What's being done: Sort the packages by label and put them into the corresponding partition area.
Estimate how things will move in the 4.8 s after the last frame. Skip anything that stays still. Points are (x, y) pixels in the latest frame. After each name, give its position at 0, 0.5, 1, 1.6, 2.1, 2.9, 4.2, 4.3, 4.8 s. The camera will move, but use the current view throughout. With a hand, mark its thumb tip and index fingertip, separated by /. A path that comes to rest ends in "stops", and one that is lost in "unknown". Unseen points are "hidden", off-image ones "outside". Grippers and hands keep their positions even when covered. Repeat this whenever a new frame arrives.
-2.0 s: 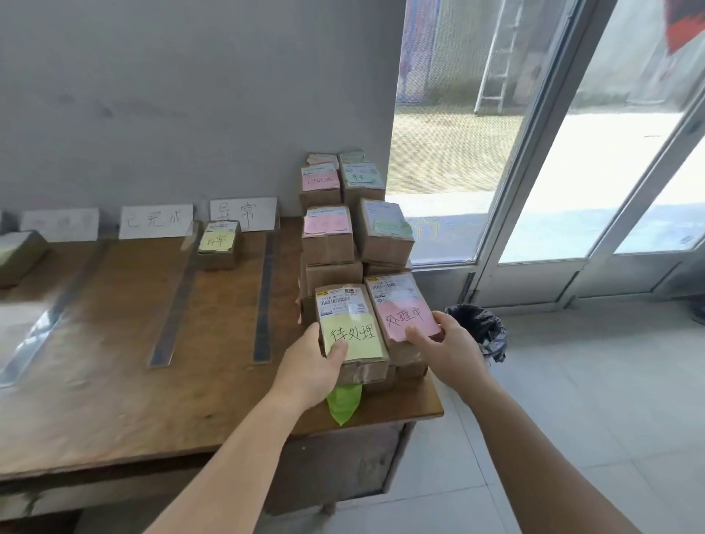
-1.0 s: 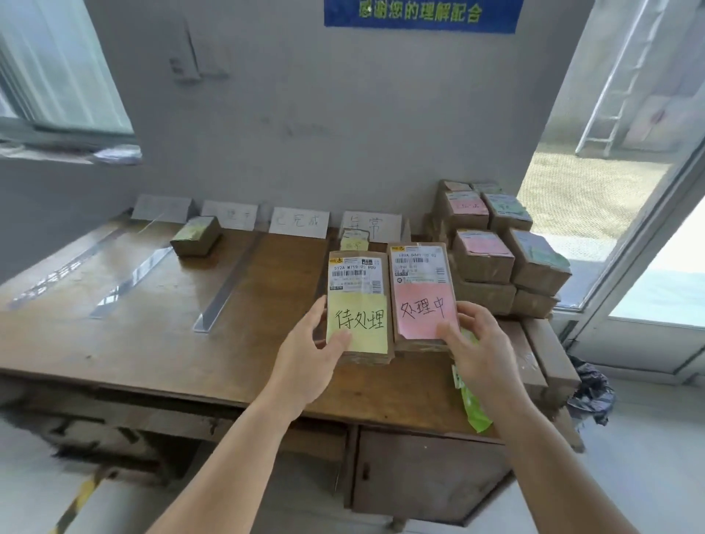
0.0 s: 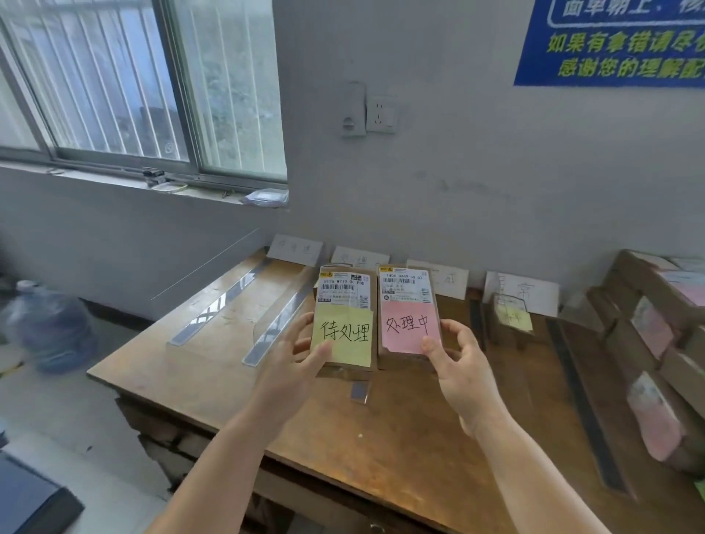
box with yellow 待处理 note: (344, 320) (313, 256) (306, 241) (295, 244) (267, 256) (271, 261) hidden hidden hidden
box with pink 处理中 note: (408, 314) (368, 263) (371, 290) stops
left hand: (330, 343)/(323, 315) (301, 265)/(296, 248) (292, 245)/(290, 230) (280, 246)/(279, 234) (253, 256)/(252, 253) (267, 267)/(267, 254) (519, 392)/(522, 344) (565, 415)/(566, 362) outside
right hand: (425, 335)/(438, 319) (373, 264)/(385, 257) (369, 281)/(383, 277) (352, 257)/(361, 258) (261, 260)/(269, 251) (268, 272)/(283, 254) (531, 415)/(579, 378) (574, 438)/(631, 404) outside

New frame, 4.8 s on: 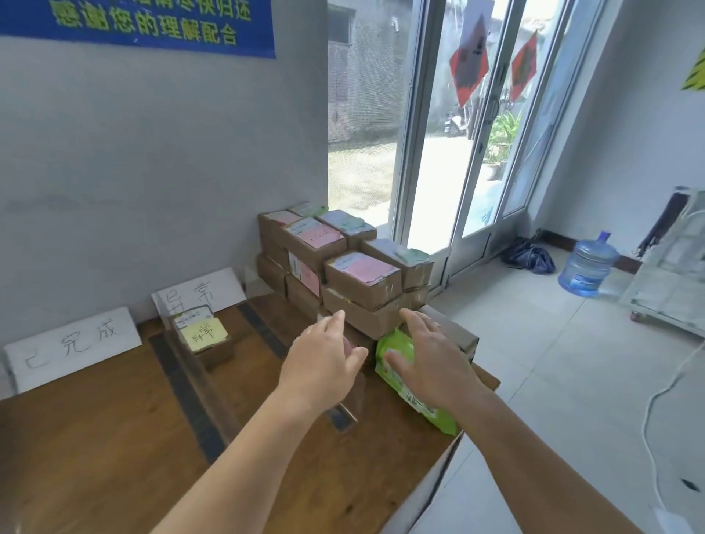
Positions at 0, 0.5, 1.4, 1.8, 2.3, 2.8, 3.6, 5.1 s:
box with pink 待处理 note: (362, 276) (362, 276) (372, 272) (367, 258) (281, 282) (17, 461) outside outside
box with green 处理中 note: (399, 262) (399, 262) (406, 254) (407, 238) (335, 252) (154, 374) outside outside
left hand: (365, 341)/(341, 300) (377, 278)/(346, 254) (372, 268)/(351, 278) (373, 266)/(339, 260) (294, 306)/(251, 290) outside outside outside
right hand: (382, 345)/(399, 301) (415, 278)/(428, 256) (414, 255)/(414, 262) (423, 243)/(418, 245) (354, 264)/(354, 257) (201, 384)/(202, 365) outside outside

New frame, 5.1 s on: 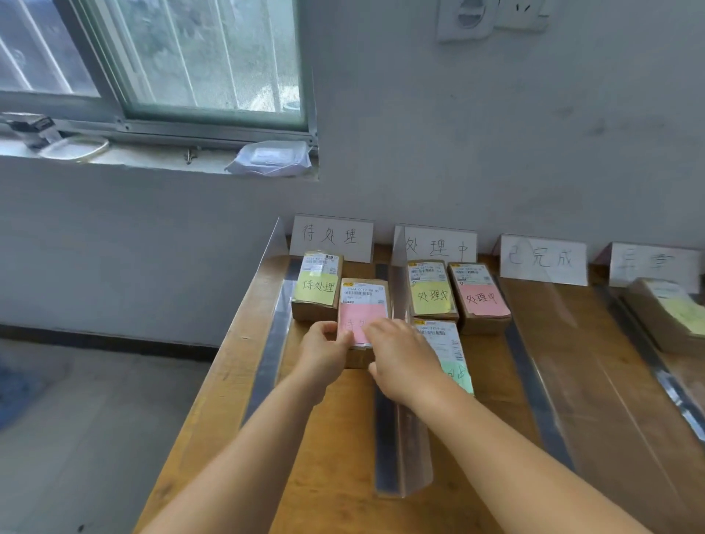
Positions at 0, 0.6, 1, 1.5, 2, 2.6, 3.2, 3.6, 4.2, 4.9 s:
box with pink 待处理 note: (362, 316) (358, 295) (358, 281) stops
left hand: (350, 325)/(338, 320) (316, 324)/(322, 285) (313, 321)/(324, 288) (360, 305)/(361, 266) (545, 378)/(546, 310) outside outside outside outside outside
right hand: (370, 354)/(361, 325) (360, 320)/(355, 300) (358, 306)/(353, 286) (386, 312)/(398, 261) (568, 391)/(610, 330) outside outside outside outside outside

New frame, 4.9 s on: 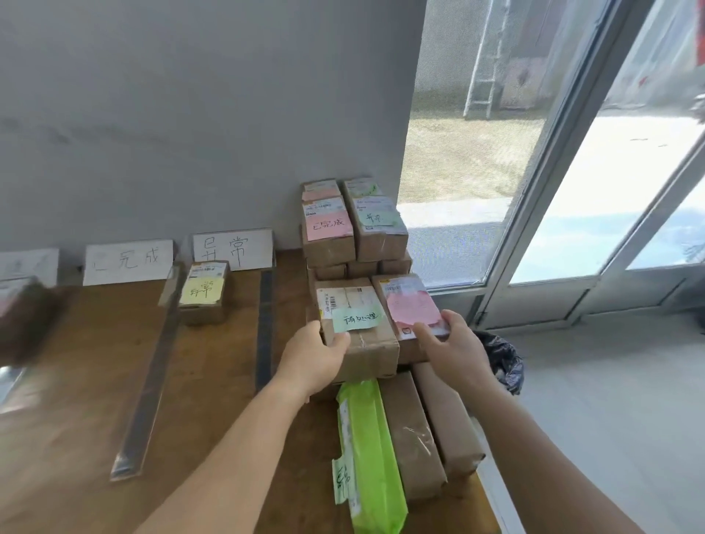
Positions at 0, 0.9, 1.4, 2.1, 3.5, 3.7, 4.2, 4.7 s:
wide box with green 待处理 note: (356, 326) (156, 319) outside outside outside outside outside outside
box with curled pink 待处理 note: (412, 313) (251, 291) outside outside outside outside outside outside
left hand: (344, 329)/(338, 328) (128, 366)/(99, 320) outside outside outside outside outside outside
right hand: (418, 324)/(436, 314) (268, 324)/(280, 303) outside outside outside outside outside outside

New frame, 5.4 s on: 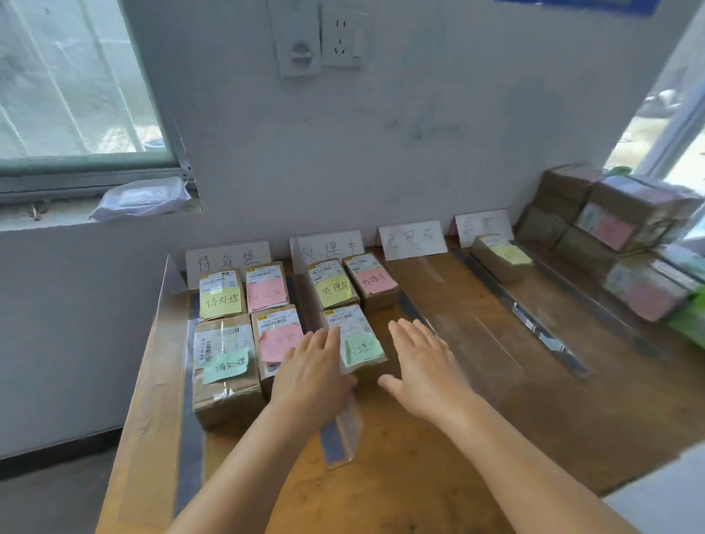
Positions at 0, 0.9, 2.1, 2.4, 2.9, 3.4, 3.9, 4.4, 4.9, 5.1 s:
bright green mailer bag: (692, 317) (692, 317) (695, 336) (688, 341) (685, 371) (679, 377) (681, 380) (676, 380) outside outside
left hand: (356, 364)/(339, 311) outside outside outside outside outside outside outside outside outside
right hand: (375, 367)/(392, 309) outside outside outside outside outside outside outside outside outside

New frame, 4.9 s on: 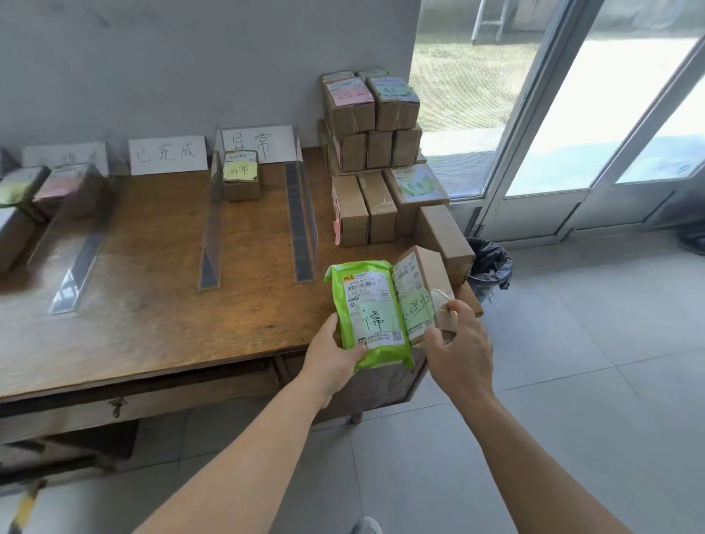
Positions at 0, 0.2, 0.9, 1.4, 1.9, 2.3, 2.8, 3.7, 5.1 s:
bright green mailer bag: (369, 313) (372, 305) (41, 317) outside (51, 138) (201, 128) (263, 151) (274, 166) (216, 128)
taped box with green 处理中 note: (423, 292) (435, 286) (205, 265) (34, 228) (162, 109) (265, 85) (289, 91) (290, 105) (151, 94)
left hand: (366, 346)/(350, 310) (367, 340)/(349, 298) (97, 356)/(50, 295) outside (66, 184)/(45, 153) (199, 151)/(191, 139) (257, 167)/(255, 159) (274, 193)/(289, 175) (149, 129)/(130, 98)
right hand: (433, 326)/(450, 300) (443, 329)/(461, 298) (220, 334)/(239, 282) (60, 289)/(76, 239) (176, 150)/(192, 119) (272, 115)/(289, 94) (294, 117)/(311, 99) (297, 125)/(310, 110) (175, 117)/(177, 101)

